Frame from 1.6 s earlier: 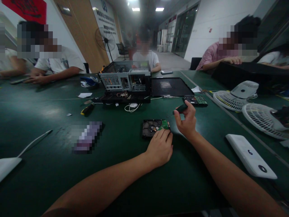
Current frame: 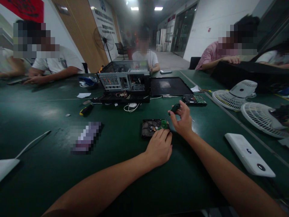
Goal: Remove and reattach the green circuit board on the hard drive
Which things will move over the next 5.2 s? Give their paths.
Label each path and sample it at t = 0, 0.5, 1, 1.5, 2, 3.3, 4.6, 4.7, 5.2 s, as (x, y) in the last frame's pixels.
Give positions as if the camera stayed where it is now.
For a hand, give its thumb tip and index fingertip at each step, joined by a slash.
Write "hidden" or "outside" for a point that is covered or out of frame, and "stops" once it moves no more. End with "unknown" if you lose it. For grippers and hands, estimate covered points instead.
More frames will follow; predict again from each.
left hand: (173, 145)/(173, 133) (173, 145)/(173, 133) (172, 145)/(173, 133) (173, 145)/(173, 133) (173, 145)/(173, 133) (171, 153)/(167, 133) stops

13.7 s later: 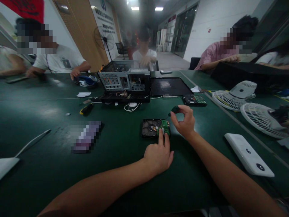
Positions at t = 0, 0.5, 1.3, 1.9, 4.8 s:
dark green-handled screwdriver: (172, 112) (173, 111) (173, 112) (173, 112) (181, 110)
right hand: (172, 114)/(179, 106) (173, 114)/(179, 107) (173, 114)/(179, 107) (173, 115)/(179, 106) (180, 109)/(187, 98)

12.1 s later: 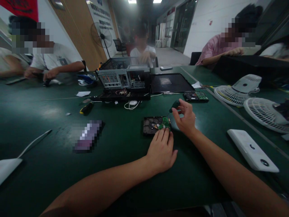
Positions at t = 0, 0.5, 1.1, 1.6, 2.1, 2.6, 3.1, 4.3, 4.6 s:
dark green-handled screwdriver: (173, 108) (173, 108) (175, 107) (174, 108) (175, 109) (174, 108) (174, 108) (181, 105) hidden
right hand: (173, 110)/(180, 99) (174, 110)/(180, 100) (176, 109)/(181, 101) (177, 109)/(180, 102) (177, 109)/(181, 102) (177, 110)/(180, 103) (173, 111)/(180, 102) (181, 104)/(187, 95) unknown

